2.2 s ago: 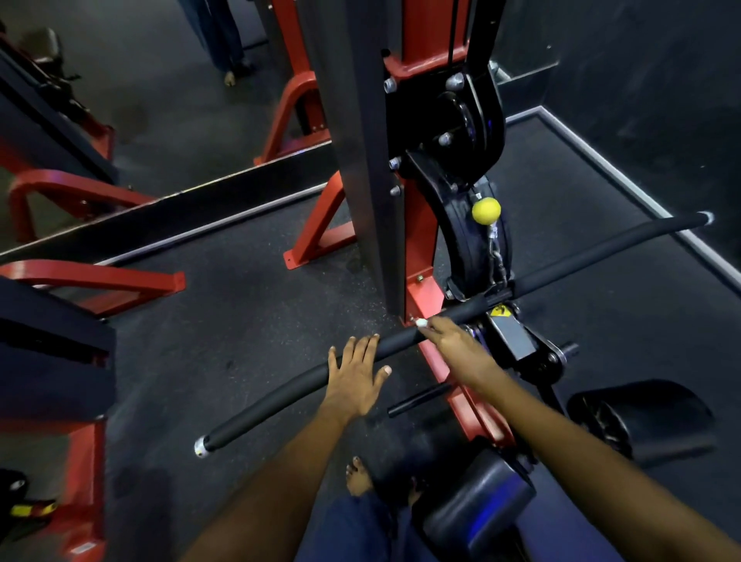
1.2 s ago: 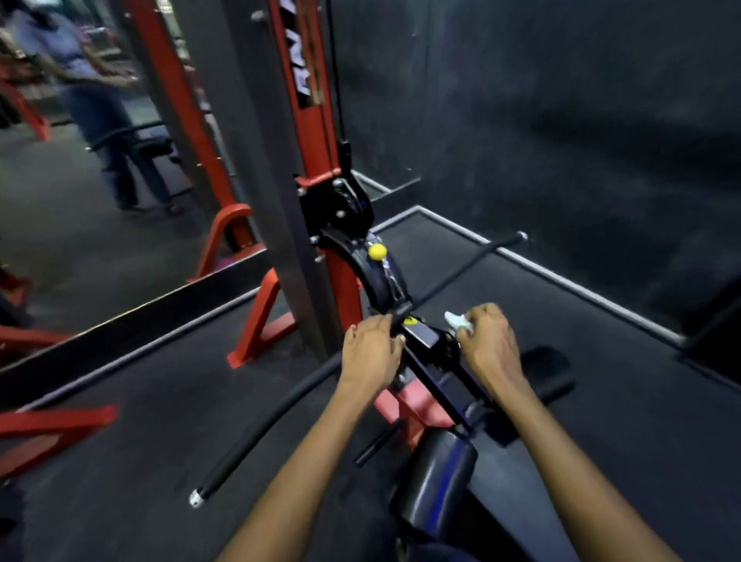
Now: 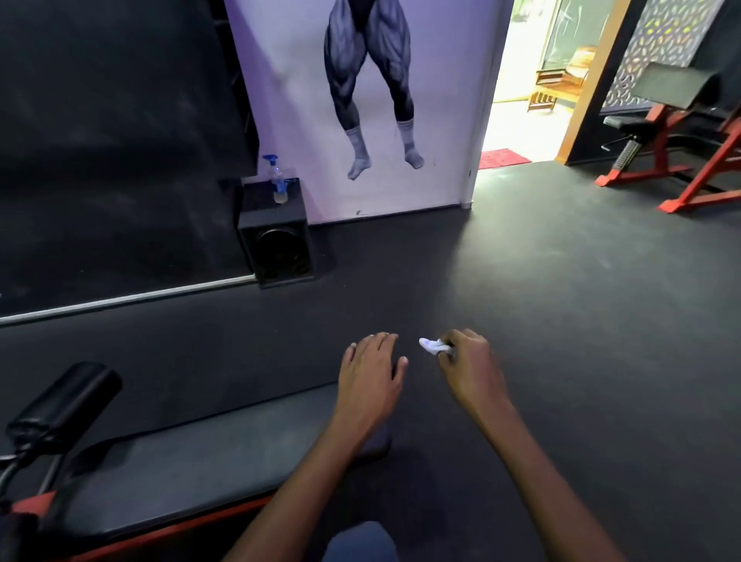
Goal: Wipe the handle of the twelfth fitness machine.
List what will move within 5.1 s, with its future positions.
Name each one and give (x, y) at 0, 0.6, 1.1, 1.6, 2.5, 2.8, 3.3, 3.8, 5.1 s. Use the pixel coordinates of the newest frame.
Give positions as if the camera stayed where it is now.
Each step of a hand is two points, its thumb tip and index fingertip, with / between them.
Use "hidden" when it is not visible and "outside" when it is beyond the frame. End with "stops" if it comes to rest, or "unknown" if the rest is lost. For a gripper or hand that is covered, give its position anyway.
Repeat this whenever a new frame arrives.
white wet wipe: (434, 345) (451, 229) (337, 198) (223, 209) outside outside outside outside outside
left hand: (408, 346)/(399, 321) (427, 228)/(416, 217) (330, 207)/(315, 206) (216, 235)/(197, 239) outside outside outside outside outside
right hand: (456, 342)/(449, 341) (455, 224)/(452, 225) (341, 194)/(343, 199) (226, 203)/(222, 206) outside outside outside outside outside

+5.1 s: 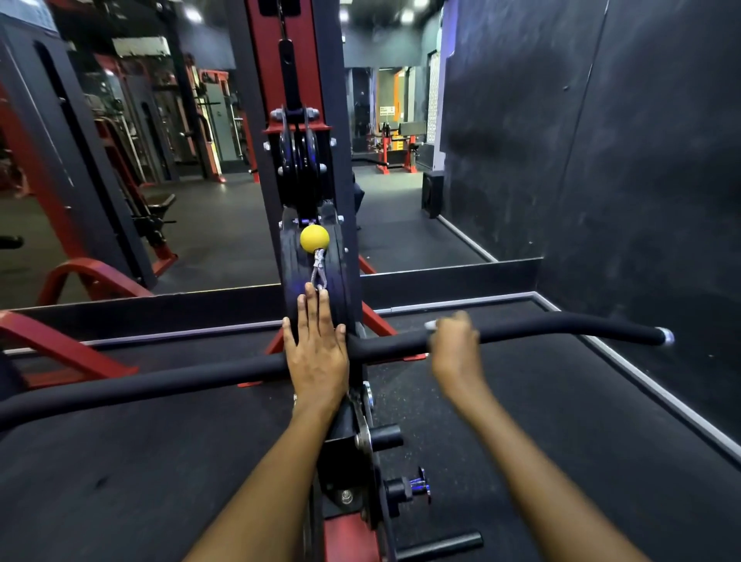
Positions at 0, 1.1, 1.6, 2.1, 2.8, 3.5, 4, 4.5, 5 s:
white wet wipe: (432, 326) (429, 326) (485, 315) (528, 312) (568, 314) (562, 317) (625, 337) (638, 342) (639, 377)
left hand: (334, 326)/(312, 293) (334, 327)/(312, 293) (337, 328)/(315, 295) (480, 328)/(467, 312) (482, 348)/(464, 335) (491, 344)/(462, 325) (533, 343)/(507, 329) (544, 351)/(520, 333) (543, 355)/(520, 336)
right hand: (448, 330)/(448, 329) (425, 331)/(426, 326) (488, 318)/(490, 323) (522, 316)/(526, 322) (573, 310)/(579, 319) (579, 315)/(594, 326) (633, 341)/(627, 333) (632, 344)/(630, 344) (633, 384)/(630, 370)

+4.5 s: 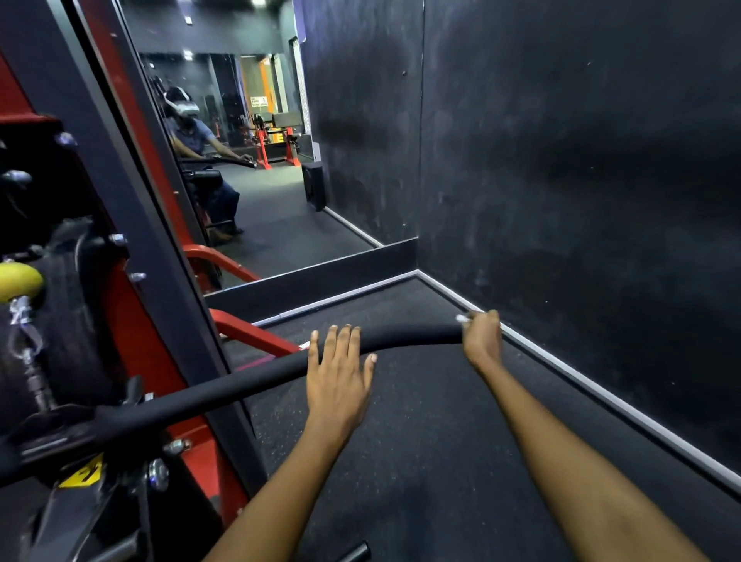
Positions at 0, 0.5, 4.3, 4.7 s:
white wet wipe: (463, 319) (470, 351) (362, 312) (327, 323)
long black cable bar handle: (52, 444) (52, 444) (68, 440) (70, 441)
left hand: (367, 355)/(348, 338) (366, 359)/(349, 341) (251, 355)/(244, 350) (182, 374)/(185, 354)
right hand: (458, 322)/(458, 322) (467, 359)/(463, 346) (365, 323)/(369, 311) (327, 337)/(321, 320)

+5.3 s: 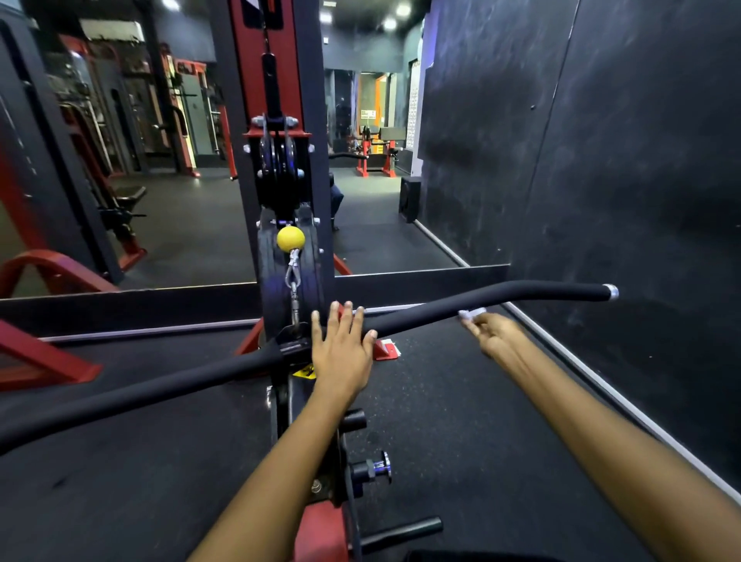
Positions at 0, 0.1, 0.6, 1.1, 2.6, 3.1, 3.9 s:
white wet wipe: (470, 314) (485, 311) (441, 321) (390, 337) (369, 343) (443, 340) (625, 412)
long black cable bar handle: (295, 349) (297, 351) (299, 350) (297, 351) (295, 353) (294, 354) (329, 343)
left hand: (368, 327)/(359, 304) (356, 339)/(350, 322) (351, 335)/(347, 305) (318, 324)/(304, 294) (313, 321)/(293, 292) (320, 326)/(306, 295) (594, 412)/(578, 392)
right hand: (468, 325)/(473, 311) (469, 321)/(478, 310) (434, 328)/(444, 320) (397, 342)/(405, 335) (368, 353)/(366, 344) (443, 351)/(439, 337) (653, 412)/(648, 408)

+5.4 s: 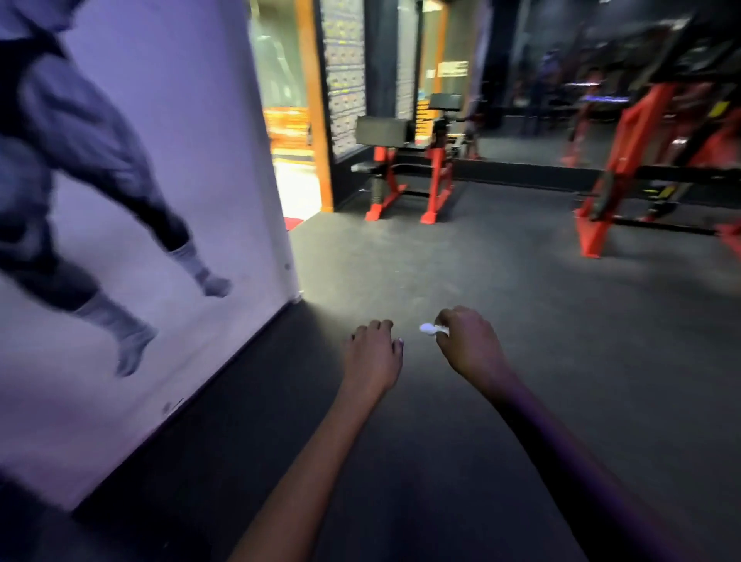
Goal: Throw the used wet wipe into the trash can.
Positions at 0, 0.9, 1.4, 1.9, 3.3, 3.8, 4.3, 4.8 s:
white wet wipe: (432, 329) (737, 229) outside outside outside hidden hidden hidden
left hand: (400, 335)/(391, 324) (713, 226)/(709, 224) outside outside outside outside unknown
right hand: (447, 326)/(440, 324) outside outside outside outside unknown

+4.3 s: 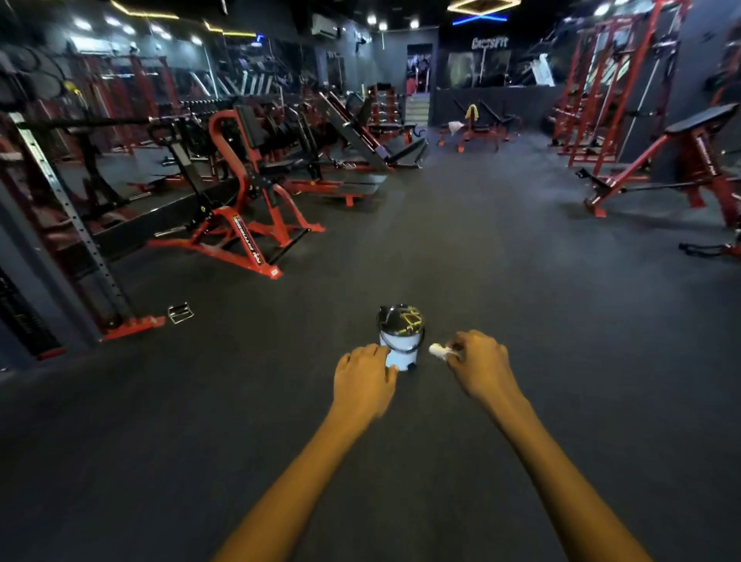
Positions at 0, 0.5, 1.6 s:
white wet wipe: (440, 351) (424, 249) (413, 246)
left hand: (395, 354)/(389, 337) (400, 250)/(396, 246) (386, 236)/(383, 239)
right hand: (450, 340)/(451, 338) (430, 246)/(429, 246) (417, 243)/(417, 247)

